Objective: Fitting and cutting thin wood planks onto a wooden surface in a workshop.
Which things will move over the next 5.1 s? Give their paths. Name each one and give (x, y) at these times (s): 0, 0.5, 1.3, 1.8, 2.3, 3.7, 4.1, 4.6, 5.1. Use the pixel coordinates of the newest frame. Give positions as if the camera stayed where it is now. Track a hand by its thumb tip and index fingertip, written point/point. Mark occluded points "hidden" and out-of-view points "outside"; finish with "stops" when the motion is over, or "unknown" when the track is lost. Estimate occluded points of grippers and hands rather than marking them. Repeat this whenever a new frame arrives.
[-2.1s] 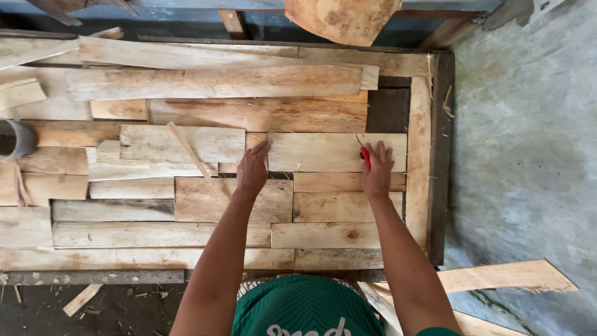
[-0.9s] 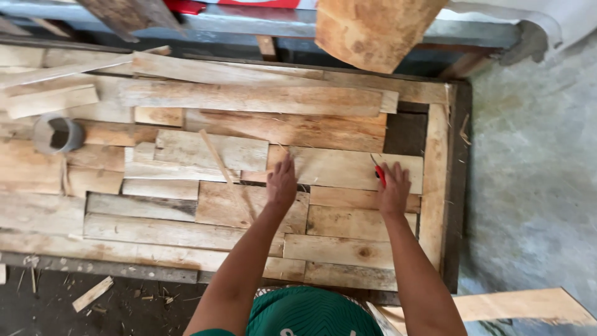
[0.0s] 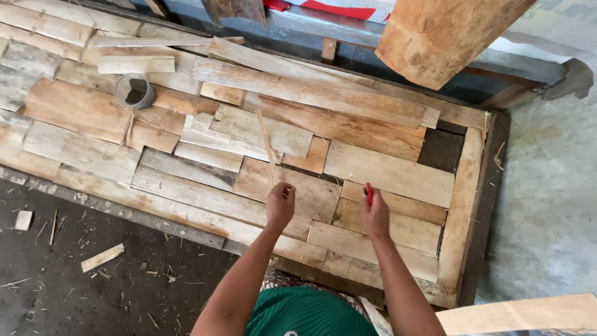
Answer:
red utility knife: (368, 194) (296, 173) (245, 155) (250, 152) (262, 114) (297, 157) (299, 178) (319, 188) (304, 174)
thin narrow wood strip: (271, 156) (271, 156) (243, 136) (180, 128) (174, 135) (181, 137) stops
stack of short pale planks: (252, 134) (252, 134) (252, 134) (252, 134) (252, 134) (260, 142) (274, 156) (287, 185) (272, 179)
left hand: (293, 188)/(291, 188) (254, 169)/(252, 167) (229, 156)/(230, 150) (173, 141)/(174, 137) (189, 135)/(180, 127) (203, 132)/(204, 134) (210, 150)/(210, 149) (233, 159)/(243, 174) (243, 188)/(248, 184)
right hand: (364, 194)/(367, 189) (285, 178)/(295, 173) (231, 163)/(238, 160) (240, 155)/(243, 157) (253, 126)/(266, 116) (283, 146)/(289, 163) (290, 159)/(290, 170) (303, 181)/(307, 185) (287, 169)/(293, 174)

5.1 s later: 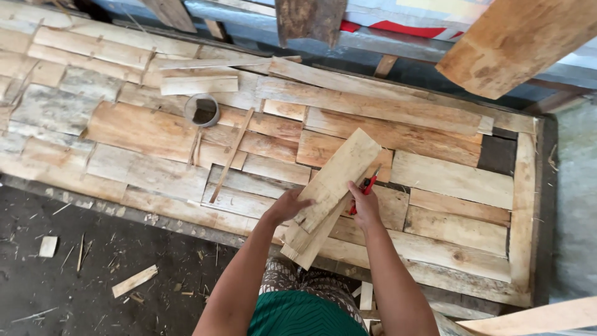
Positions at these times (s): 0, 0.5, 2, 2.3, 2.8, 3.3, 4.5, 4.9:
red utility knife: (368, 187) (274, 172) (338, 135) (357, 136) (361, 129) (365, 120) (347, 152) (323, 160)
stack of short pale planks: (332, 192) (258, 159) (160, 137) stops
bunch of long thin planks: (371, 104) (371, 104) (371, 104) (370, 103) (376, 97) (377, 95) (339, 123) (317, 131)
left hand: (315, 202)/(315, 198) (231, 173)/(237, 171) (261, 95)/(256, 85) (275, 92)/(266, 85) (276, 83)/(276, 83) (284, 77)/(278, 76) (230, 103)/(232, 102) (236, 125)/(228, 106)
right hand: (350, 183)/(354, 187) (259, 175)/(266, 179) (333, 126)/(338, 125) (357, 125)/(361, 125) (362, 120)/(360, 119) (363, 111)/(360, 111) (344, 141)/(342, 145) (319, 149)/(317, 154)

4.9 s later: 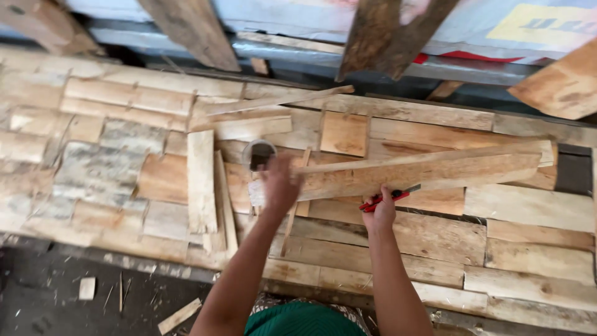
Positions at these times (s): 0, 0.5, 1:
red utility knife: (392, 197) (322, 199) (237, 190)
bunch of long thin planks: (396, 175) (313, 173) (195, 184)
left hand: (301, 175)/(291, 155) (295, 195)/(276, 179) (186, 189)/(176, 177)
right hand: (385, 185)/(383, 190) (311, 192)/(309, 192) (226, 185)/(230, 190)

